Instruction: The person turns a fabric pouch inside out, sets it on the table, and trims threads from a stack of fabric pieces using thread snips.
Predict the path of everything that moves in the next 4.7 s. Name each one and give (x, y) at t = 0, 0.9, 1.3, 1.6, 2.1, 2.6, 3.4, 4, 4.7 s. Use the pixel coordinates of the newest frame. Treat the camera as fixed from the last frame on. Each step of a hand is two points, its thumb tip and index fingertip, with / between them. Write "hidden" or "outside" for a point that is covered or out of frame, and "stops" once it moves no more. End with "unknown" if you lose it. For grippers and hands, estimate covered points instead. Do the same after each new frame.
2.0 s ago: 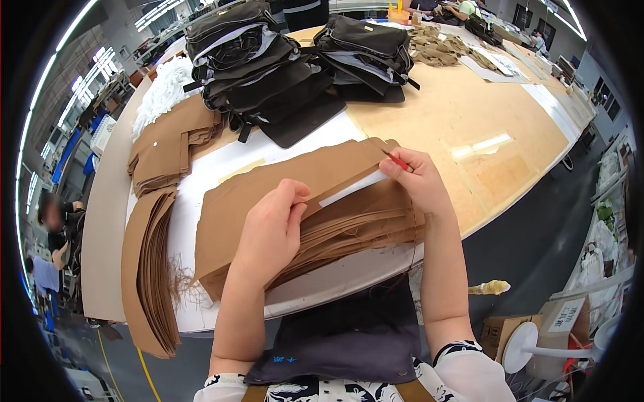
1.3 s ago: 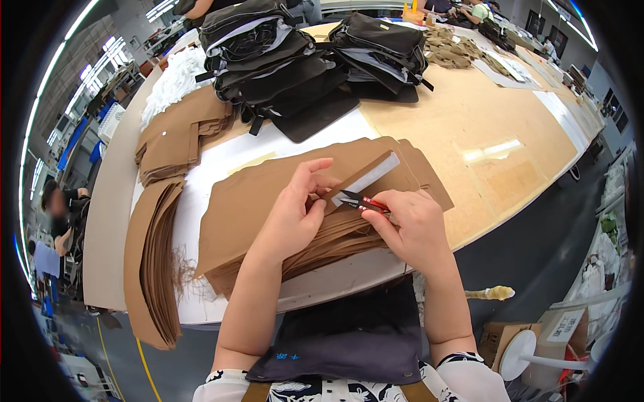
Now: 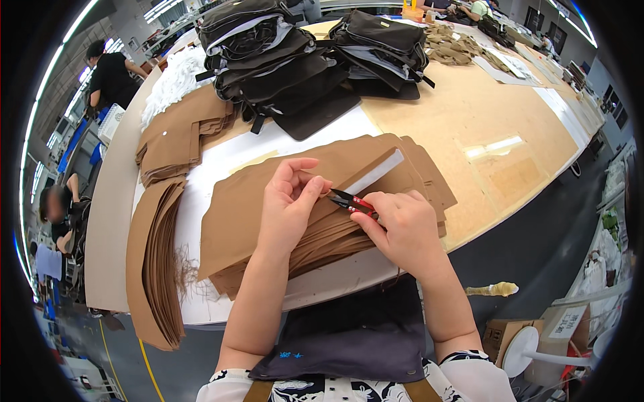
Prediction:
red and black thread snips: (353, 202) (350, 205) (357, 190) (360, 182) (373, 184) (365, 180) (370, 169) (373, 176) (366, 170)
brown fabric panel with white backing: (302, 181) (306, 182) (291, 196) (251, 211) (253, 216) (245, 216) stops
left hand: (321, 179)/(318, 164) (319, 180)/(317, 163) (292, 197)/(288, 180) (189, 244)/(184, 235) (219, 263)/(226, 237) (192, 261)/(195, 257) (209, 245)/(210, 236) (199, 245)/(200, 239) (196, 257)/(196, 255)
right hand: (355, 217)/(369, 209) (355, 216)/(370, 213) (360, 206)/(370, 193) (366, 192)/(355, 166) (376, 187)/(373, 180) (367, 181)/(368, 176) (372, 175)/(375, 173) (375, 182)/(377, 177) (369, 172)/(374, 171)

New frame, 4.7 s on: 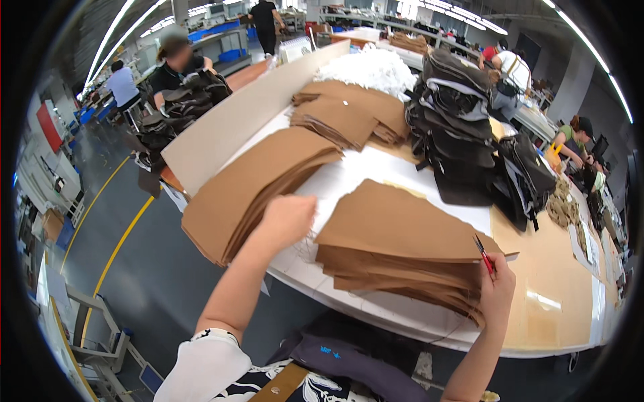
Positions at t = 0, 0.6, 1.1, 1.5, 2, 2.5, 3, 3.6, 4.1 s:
red and black thread snips: (485, 257) (511, 249) (511, 264) (498, 271) (504, 289) (413, 275) (417, 268) (410, 274) (417, 262)
brown fabric panel with white backing: (402, 225) (413, 211) (333, 93) (246, 173) (246, 184) (256, 175) stops
left hand: (316, 215)/(315, 213) (433, 209)/(459, 219) (323, 81)/(334, 76) (263, 165)/(272, 154) (276, 172)/(295, 164) (341, 247)/(349, 233) (379, 265)/(383, 256) (379, 262)/(378, 258) (377, 268)/(374, 266)
right hand: (486, 260)/(488, 261) (507, 243)/(506, 240) (503, 263)/(500, 252) (490, 269)/(487, 260) (490, 291)/(498, 276) (415, 289)/(424, 271) (415, 281)/(424, 265) (410, 285)/(419, 270) (416, 277)/(426, 261)

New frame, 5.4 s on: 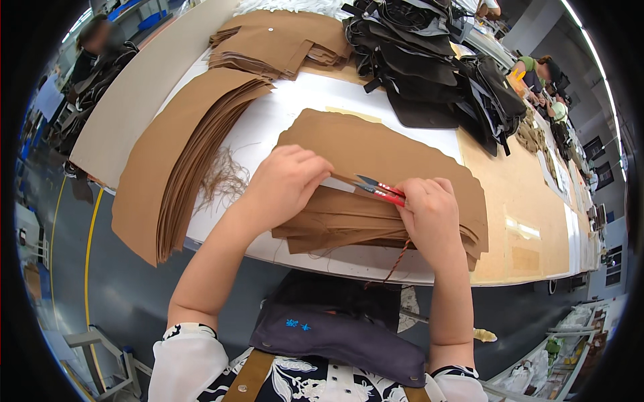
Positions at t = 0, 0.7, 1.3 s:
left hand: (317, 178)/(324, 171) (345, 194)/(345, 184) (343, 191)/(341, 190)

